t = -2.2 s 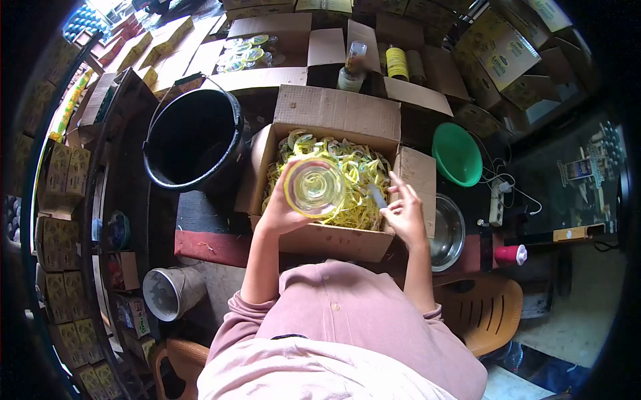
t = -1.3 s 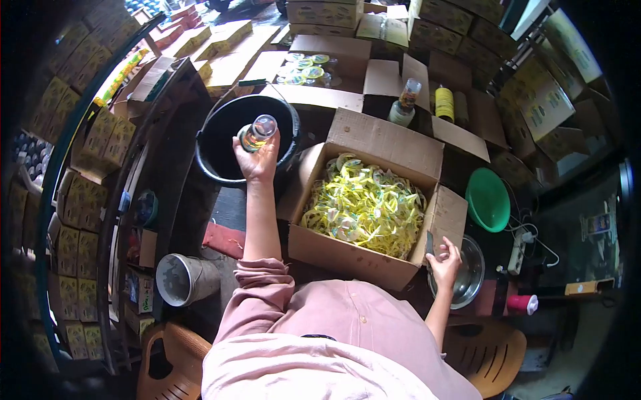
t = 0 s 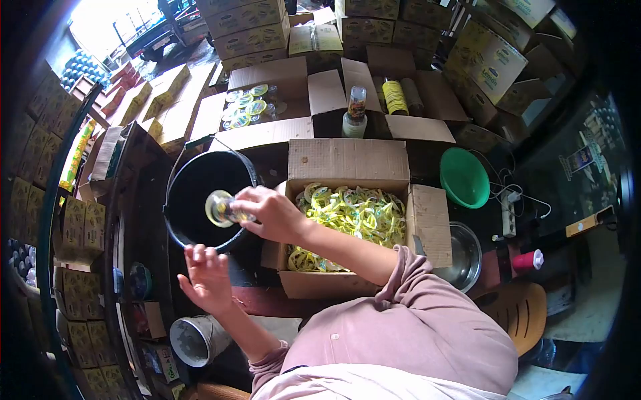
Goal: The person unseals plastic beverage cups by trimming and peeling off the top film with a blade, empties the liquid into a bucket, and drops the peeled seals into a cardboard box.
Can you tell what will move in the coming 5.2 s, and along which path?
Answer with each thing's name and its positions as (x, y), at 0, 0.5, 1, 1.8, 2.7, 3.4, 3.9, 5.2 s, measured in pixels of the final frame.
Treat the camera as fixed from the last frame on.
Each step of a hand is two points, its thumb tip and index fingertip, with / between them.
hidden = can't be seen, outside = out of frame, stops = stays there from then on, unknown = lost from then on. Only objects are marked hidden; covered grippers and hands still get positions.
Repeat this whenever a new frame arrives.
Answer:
clear plastic cup with yellow rim: (228, 209) (327, 89) (356, 99) (358, 102) (407, 130) (453, 115) (444, 78) hidden
stack of nested yellow-rimmed cups: (355, 116) (355, 116) (355, 116) (348, 118) (368, 127) (425, 94) (430, 96) (411, 97)
left hand: (177, 278)/(189, 249) (195, 216)/(186, 213) (205, 213)/(197, 210) (206, 212)/(199, 211) (203, 212)/(199, 212) (204, 212)/(200, 213) (204, 215)/(199, 216) (199, 222)/(196, 224)
right hand: (245, 225)/(235, 207) (341, 87)/(346, 75) (351, 93)/(355, 81) (352, 105)/(358, 91) (407, 122)/(418, 124) (463, 114)/(464, 120) (438, 73)/(446, 65) (400, 92)/(411, 75)

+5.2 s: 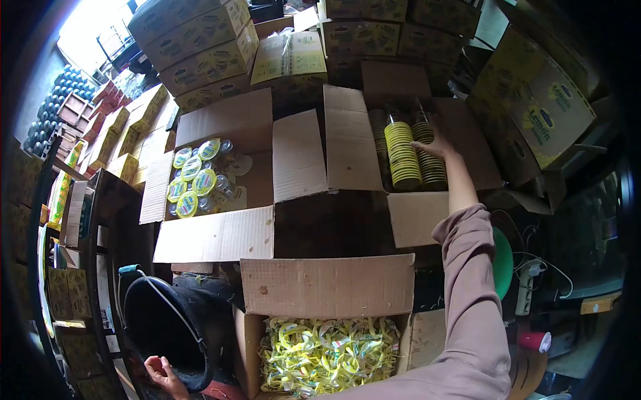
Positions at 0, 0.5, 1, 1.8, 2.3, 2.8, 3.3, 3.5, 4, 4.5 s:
clear plastic drink cup: hidden hidden hidden hidden hidden hidden hidden (170, 229) (213, 186) (208, 191)
left hand: (160, 358)/(158, 358) (160, 356)/(158, 358) (161, 357)/(159, 357) (160, 360)/(157, 359) (168, 370)/(157, 364) (179, 376)/(168, 367) (181, 375)/(167, 367) (171, 372)/(156, 367) (173, 371)/(159, 369) (175, 371)/(162, 369)
right hand: (411, 143)/(429, 113) (419, 134)/(427, 125) (428, 135)/(442, 129) (398, 288)/(397, 294) outside outside (262, 383)/(263, 365) (231, 297)/(231, 273) (226, 190)/(222, 169) (222, 191)/(222, 169)

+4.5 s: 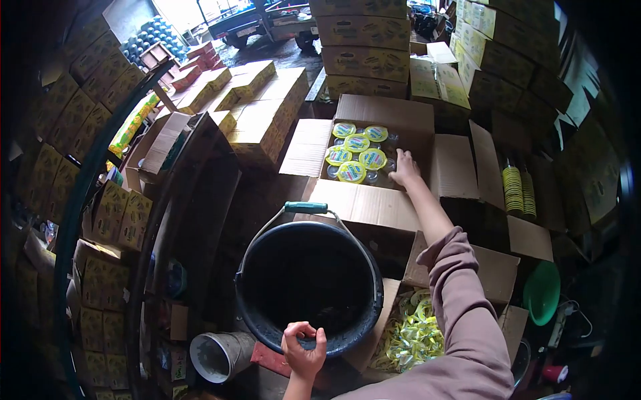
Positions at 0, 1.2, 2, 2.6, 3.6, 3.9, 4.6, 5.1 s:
small metal blade: (488, 370) (488, 370) (488, 370) (488, 370) (488, 370) (489, 362) (417, 340) (323, 324)
lemon drink cup with yellow rim: (373, 160) (373, 160) (376, 164) (422, 174) (382, 394) (363, 398) (316, 314) (316, 318)
left hand: (319, 331)/(307, 327) (317, 330)/(305, 328) (320, 328)/(309, 327) (322, 333)/(307, 328) outside/(388, 388) outside/(361, 390) (332, 327)/(309, 303) (333, 333)/(312, 303)
right hand: (392, 172)/(397, 154) (390, 169)/(394, 159) (374, 176)/(377, 150) (422, 193)/(438, 155) (491, 386)/(496, 388) (488, 373)/(491, 372) (419, 361)/(425, 352) (351, 351)/(331, 345)

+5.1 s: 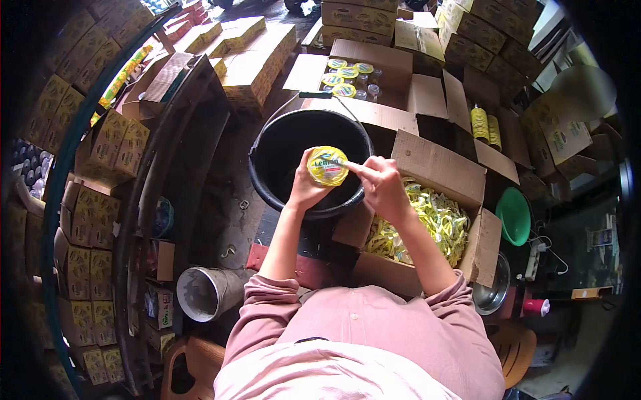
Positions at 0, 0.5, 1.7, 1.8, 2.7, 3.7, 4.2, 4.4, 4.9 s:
small metal blade: (337, 161) (334, 160) (345, 163) (341, 167) (342, 172) (442, 209) (433, 254) (430, 267) (445, 296)
lemon drink cup with yellow rim: (327, 167) (327, 168) (333, 177) (335, 177) (335, 179) (330, 169) (304, 178) (304, 173) (300, 152)
left hand: (341, 181)/(325, 150) (341, 182)/(325, 152) (341, 192)/(335, 153) (341, 192)/(336, 156) (341, 196)/(339, 160) (340, 180)/(330, 154) (321, 181)/(326, 161) (318, 176)/(325, 166) (319, 153)/(321, 134)
right hand: (362, 177)/(348, 166) (359, 181)/(343, 167) (379, 171)/(361, 164) (373, 171)/(356, 167) (372, 170)/(353, 173) (440, 208)/(436, 194) (431, 272)/(440, 262) (427, 286)/(435, 277) (438, 313)/(448, 306)

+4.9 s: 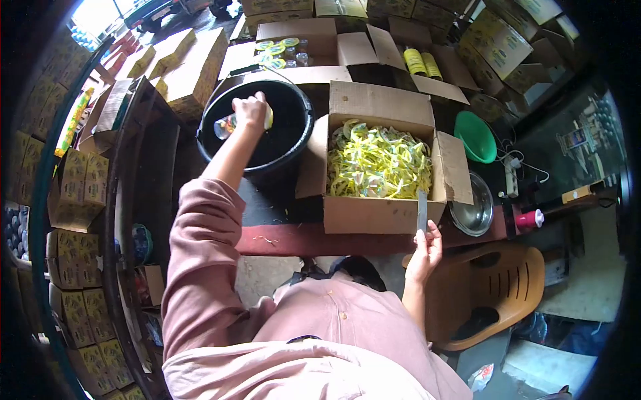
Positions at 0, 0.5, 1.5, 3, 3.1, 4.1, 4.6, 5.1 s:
small metal blade: (422, 212) (440, 201) (449, 174) (492, 190) (476, 194) (482, 216) (485, 204) (436, 137)
lemon drink cup with yellow rim: (241, 123) (234, 134) (262, 107) (274, 131) (275, 131) (274, 126) (289, 110) (400, 143)
left hand: (258, 117)/(255, 100) (249, 140)/(236, 114) (275, 111)/(252, 100) (287, 135)/(266, 119) (286, 135)/(266, 120) (286, 130)/(266, 115) (297, 119)/(278, 100) (412, 161)/(401, 129)
right hand: (421, 231)/(429, 222) (440, 219)/(441, 211) (446, 184)/(447, 182) (485, 191)/(487, 192) (475, 201)/(477, 199) (487, 220)/(487, 215) (483, 213)/(486, 207) (449, 144)/(449, 137)

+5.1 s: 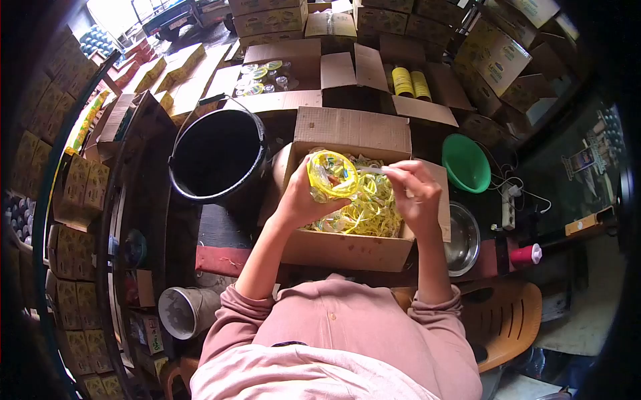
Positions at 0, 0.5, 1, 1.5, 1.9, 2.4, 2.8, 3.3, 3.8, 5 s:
small metal blade: (372, 170) (349, 174) (354, 173) (359, 181) (354, 179) (356, 182) (362, 187) (364, 177) (367, 185) (365, 187)
lemon drink cup with yellow rim: (330, 178) (332, 182) (340, 174) (342, 200) (337, 215) (344, 195) (347, 205) (346, 204) (348, 185) (354, 190)
left hand: (344, 199)/(332, 162) (343, 204)/(324, 157) (348, 198)/(331, 159) (355, 214)/(353, 175) (331, 206)/(361, 199) (355, 220)/(353, 175) (358, 224)/(362, 184) (353, 219)/(359, 188) (347, 208)/(344, 164) (348, 219)/(338, 165)
right hand: (391, 178)/(387, 170) (376, 182)/(366, 172) (381, 183)/(369, 168) (376, 186)/(367, 164) (371, 191)/(361, 169) (381, 186)/(372, 163) (381, 187)/(375, 168) (377, 178)/(376, 146) (389, 196)/(383, 184) (388, 198)/(382, 186)

